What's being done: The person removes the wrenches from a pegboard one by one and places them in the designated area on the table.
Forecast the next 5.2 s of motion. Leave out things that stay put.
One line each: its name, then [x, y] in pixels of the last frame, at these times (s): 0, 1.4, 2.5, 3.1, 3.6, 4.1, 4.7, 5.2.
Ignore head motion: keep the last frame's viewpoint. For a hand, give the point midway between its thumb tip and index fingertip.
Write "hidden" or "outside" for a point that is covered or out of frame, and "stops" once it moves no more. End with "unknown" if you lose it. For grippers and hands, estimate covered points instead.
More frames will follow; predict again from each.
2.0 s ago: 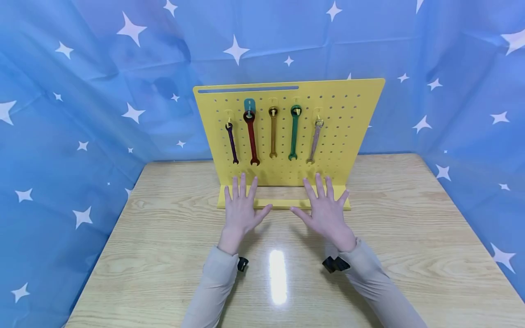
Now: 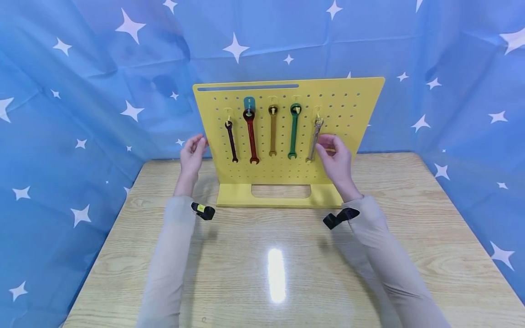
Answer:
silver wrench: [315, 140] [314, 141] [317, 148] [316, 153] [317, 155] [316, 152] [324, 155] [337, 159]
right hand: [326, 141] [319, 141] [324, 148] [323, 150] [322, 150] [321, 148] [328, 152] [342, 156]

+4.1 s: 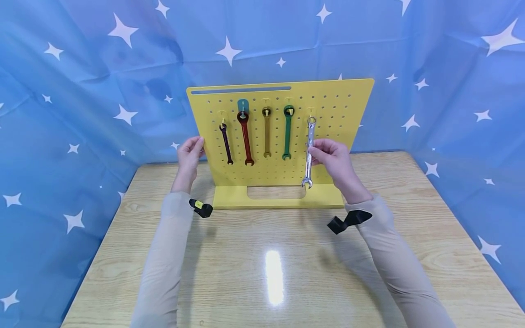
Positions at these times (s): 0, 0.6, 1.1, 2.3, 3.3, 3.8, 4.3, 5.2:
silver wrench: [309, 152] [317, 155] [330, 159] [364, 188] [360, 212] [359, 215] stops
right hand: [314, 148] [321, 152] [335, 156] [369, 184] [366, 207] [364, 209] stops

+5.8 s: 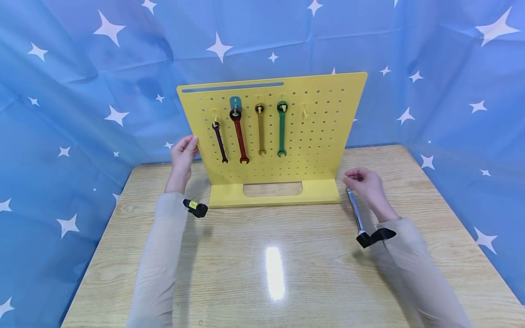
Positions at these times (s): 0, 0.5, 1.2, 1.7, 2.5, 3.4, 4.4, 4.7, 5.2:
right hand: [352, 177] [332, 160] [306, 145] [295, 134] [286, 129] [287, 127] [288, 131] [288, 133] [284, 134]

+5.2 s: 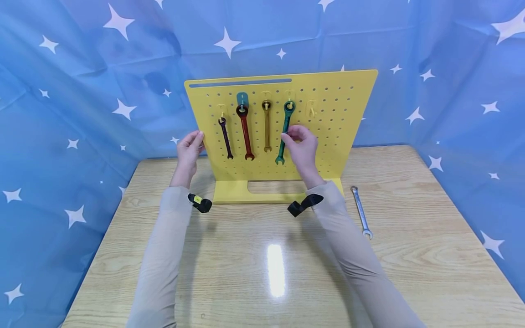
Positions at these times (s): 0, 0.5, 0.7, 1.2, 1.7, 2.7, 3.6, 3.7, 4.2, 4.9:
green wrench: [285, 133] [288, 138] [289, 141] [290, 142] [293, 139] [328, 149] [362, 172] [364, 176] [372, 187] [378, 205]
right hand: [291, 132] [293, 137] [293, 138] [295, 136] [298, 134] [334, 143] [367, 167] [368, 171] [377, 183] [381, 199]

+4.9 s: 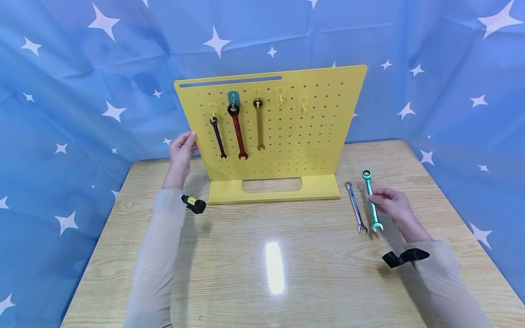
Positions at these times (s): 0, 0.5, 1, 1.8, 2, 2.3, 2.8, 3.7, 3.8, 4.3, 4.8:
green wrench: [372, 200] [366, 206] [366, 206] [366, 204] [365, 204] [365, 205] [356, 200] stops
right hand: [375, 195] [372, 199] [373, 200] [373, 201] [374, 202] [375, 203] [373, 190] [337, 164] [332, 161] [312, 149] [299, 143]

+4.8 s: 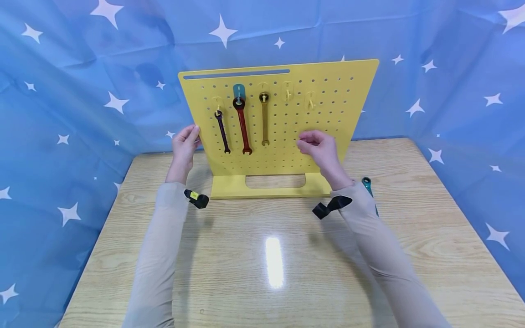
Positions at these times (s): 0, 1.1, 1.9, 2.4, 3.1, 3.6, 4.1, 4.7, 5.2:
gold wrench: [265, 119] [265, 119] [261, 121] [262, 126] [264, 135] [265, 133] [265, 131] [274, 133] [291, 136]
right hand: [305, 139] [272, 122] [267, 121] [268, 124] [269, 131] [270, 130] [270, 127] [279, 129] [296, 133]

